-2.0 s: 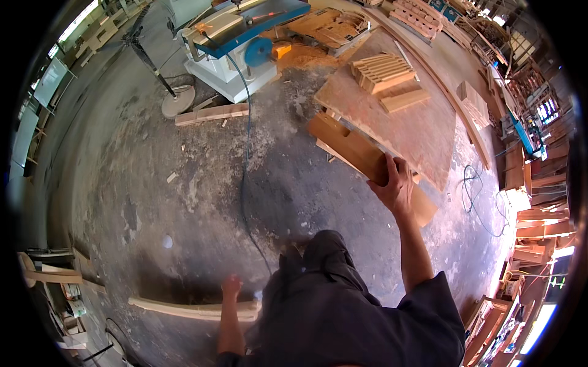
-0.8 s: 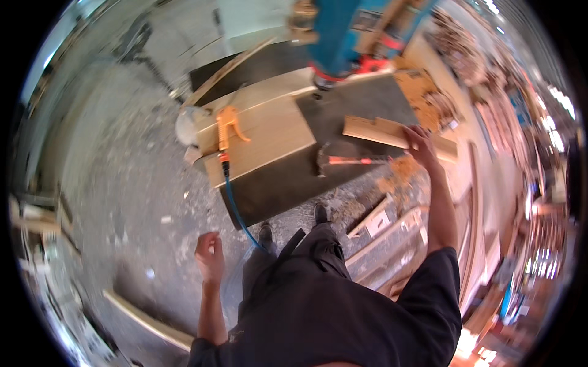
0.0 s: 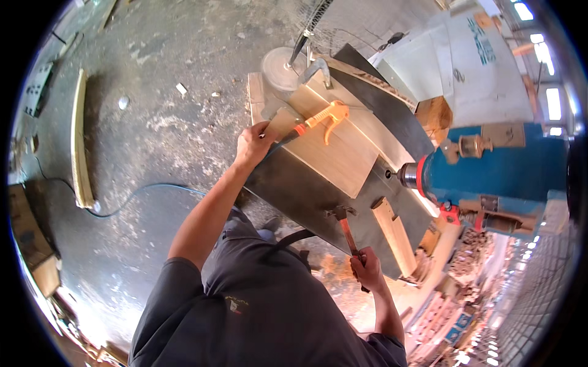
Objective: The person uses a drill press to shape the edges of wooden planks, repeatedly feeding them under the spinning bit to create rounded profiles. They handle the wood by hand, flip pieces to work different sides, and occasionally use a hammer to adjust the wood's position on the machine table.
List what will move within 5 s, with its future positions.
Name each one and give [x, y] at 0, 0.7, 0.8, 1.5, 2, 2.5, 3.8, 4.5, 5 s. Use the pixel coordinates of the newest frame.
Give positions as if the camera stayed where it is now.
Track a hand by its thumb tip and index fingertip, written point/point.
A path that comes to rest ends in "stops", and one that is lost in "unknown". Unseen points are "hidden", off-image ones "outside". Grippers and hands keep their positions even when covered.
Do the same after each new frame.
curved notched wooden plank: [395, 237] [395, 237] [395, 237] [395, 237] [395, 237] [395, 237] [344, 333] [205, 361] [194, 354]
claw hammer with red and black handle: [349, 239] [278, 72] [278, 75] [279, 77] [275, 71] [305, 216] [343, 231] stops
left hand: [275, 132]/[271, 124] [289, 139]/[279, 126] [291, 139]/[279, 125] [291, 140]/[280, 124] [292, 141]/[281, 125] [244, 130]/[244, 119] [294, 219]/[303, 216] [307, 242]/[322, 231] [298, 239]/[312, 218]
right hand: [352, 257]/[358, 255] [320, 62]/[291, 69] [318, 64]/[291, 74] [309, 66]/[285, 77] [309, 63]/[287, 66] [324, 234]/[330, 236] [325, 326]/[327, 329] [207, 353]/[198, 359] outside/[233, 366]

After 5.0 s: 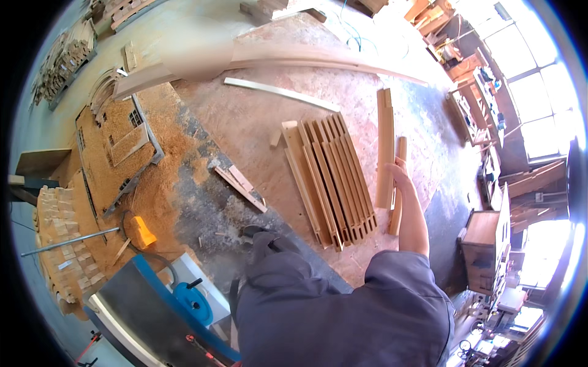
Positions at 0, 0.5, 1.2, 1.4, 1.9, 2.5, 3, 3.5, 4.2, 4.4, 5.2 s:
curved notched wooden plank: [385, 149] [180, 211] [121, 290] [120, 302] [116, 299] [115, 305] [117, 308] [122, 312] [124, 318] [125, 319] [129, 323]
left hand: [241, 335]/[221, 332] [217, 302]/[213, 295] [134, 300]/[136, 321] [125, 297]/[134, 321] [115, 298]/[130, 321] [117, 309]/[132, 327] [130, 317]/[145, 332] unknown
right hand: [382, 165]/[380, 160] [234, 220]/[217, 191] [112, 274]/[103, 274] [102, 263]/[97, 281] [95, 249]/[91, 263] [92, 255]/[91, 269] [95, 260]/[97, 274] [98, 266]/[101, 278] [100, 270]/[104, 283] [101, 272]/[106, 285] [104, 278]/[110, 291]

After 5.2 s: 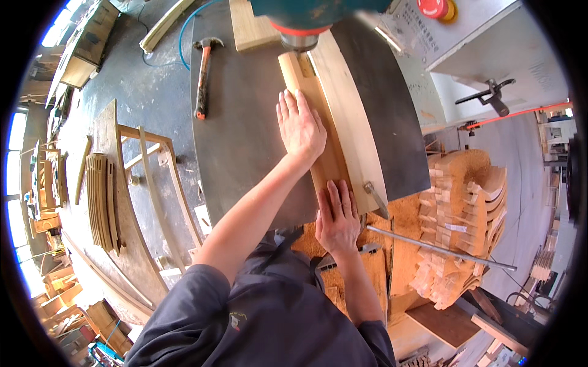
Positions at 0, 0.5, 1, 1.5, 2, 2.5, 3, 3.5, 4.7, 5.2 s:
curved notched wooden plank: [322, 130] [322, 124] [320, 115] [318, 111] [318, 109] [316, 105] [319, 111] [316, 108] [316, 99] [326, 107]
right hand: [323, 210]/[323, 190] [321, 201]/[321, 180] [319, 192]/[320, 171] [319, 188]/[319, 167] [319, 185]/[319, 164] [318, 183]/[317, 161] [320, 189]/[320, 169] [320, 182]/[319, 162] [319, 166]/[326, 146] [326, 177]/[333, 159]

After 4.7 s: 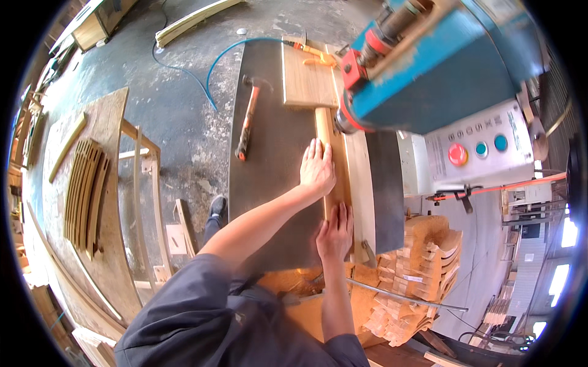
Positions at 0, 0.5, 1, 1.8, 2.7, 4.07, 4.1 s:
curved notched wooden plank: [336, 170] [338, 175] [335, 181] [334, 172] [345, 177] [335, 184] [336, 184]
orange air blow gun with blue hose: [319, 57] [325, 62] [282, 47] [264, 83] [105, 118] [111, 321] [111, 321]
left hand: [329, 162]/[326, 145] [313, 68]/[319, 55] [271, 62]/[273, 49] [259, 95]/[256, 82] [128, 133]/[130, 131] [308, 185]/[299, 162] [318, 183]/[310, 160]
right hand: [327, 223]/[336, 209] [331, 233]/[339, 220] [330, 233]/[338, 220] [329, 220]/[337, 205] [342, 228]/[351, 215] [325, 225]/[336, 210] [325, 226]/[336, 211]

